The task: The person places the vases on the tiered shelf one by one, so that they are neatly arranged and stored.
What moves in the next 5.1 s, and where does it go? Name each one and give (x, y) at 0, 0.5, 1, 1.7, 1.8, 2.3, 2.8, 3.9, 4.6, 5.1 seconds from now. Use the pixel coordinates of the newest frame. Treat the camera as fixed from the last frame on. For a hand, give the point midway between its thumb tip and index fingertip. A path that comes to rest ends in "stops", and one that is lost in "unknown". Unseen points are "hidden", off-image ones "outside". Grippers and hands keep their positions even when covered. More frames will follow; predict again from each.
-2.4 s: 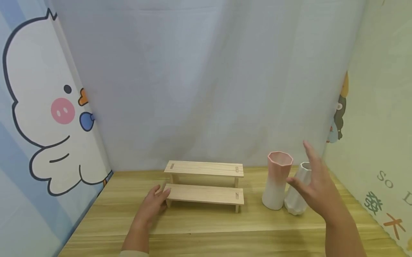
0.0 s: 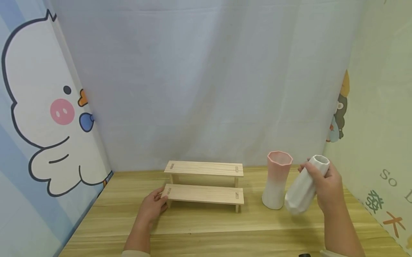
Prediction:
white faceted vase: (306, 186) (304, 185) (290, 189) (262, 200) (258, 202) (246, 206) (229, 202) (202, 182) (188, 170) (182, 170)
right hand: (298, 161) (299, 158) (286, 162) (252, 174) (248, 175) (235, 181) (219, 179) (196, 160) (185, 151) (179, 152)

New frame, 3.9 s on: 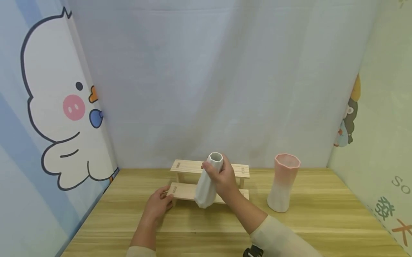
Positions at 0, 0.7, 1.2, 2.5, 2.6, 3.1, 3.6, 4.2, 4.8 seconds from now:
white faceted vase: (209, 181) (196, 169) (190, 169) (184, 171) stops
right hand: (203, 159) (192, 149) (186, 150) (175, 152) stops

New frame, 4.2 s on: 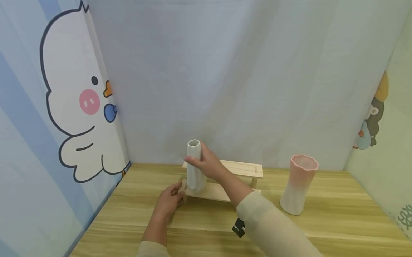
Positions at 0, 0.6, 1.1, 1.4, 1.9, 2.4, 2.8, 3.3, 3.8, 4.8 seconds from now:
right hand: (187, 150) (188, 149) (189, 151) (190, 154) (204, 156) (221, 159) (232, 162) (247, 165) (267, 163) (296, 179)

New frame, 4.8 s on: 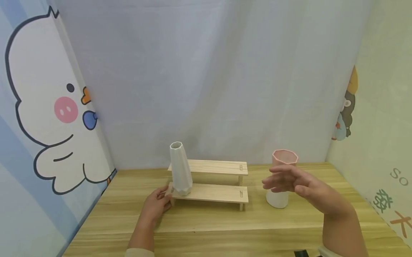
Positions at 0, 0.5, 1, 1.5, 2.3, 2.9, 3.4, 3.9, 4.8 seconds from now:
pink and white vase: (281, 179) (281, 179) (281, 179) (281, 179) (281, 179) (281, 179) (281, 179) (283, 179) (299, 174)
right hand: (274, 173) (277, 177) (294, 175) (312, 172) (284, 165) (276, 164) (272, 165) (273, 164) (291, 155)

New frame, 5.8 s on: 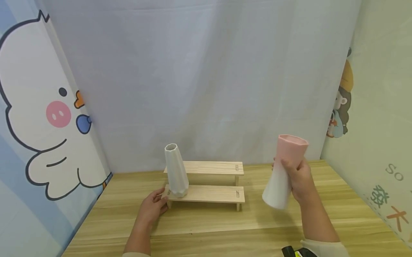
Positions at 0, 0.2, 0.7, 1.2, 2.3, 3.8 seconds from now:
pink and white vase: (283, 172) (279, 172) (269, 172) (258, 175) (235, 168) (224, 170)
right hand: (275, 154) (271, 154) (262, 157) (251, 157) (228, 154) (217, 158)

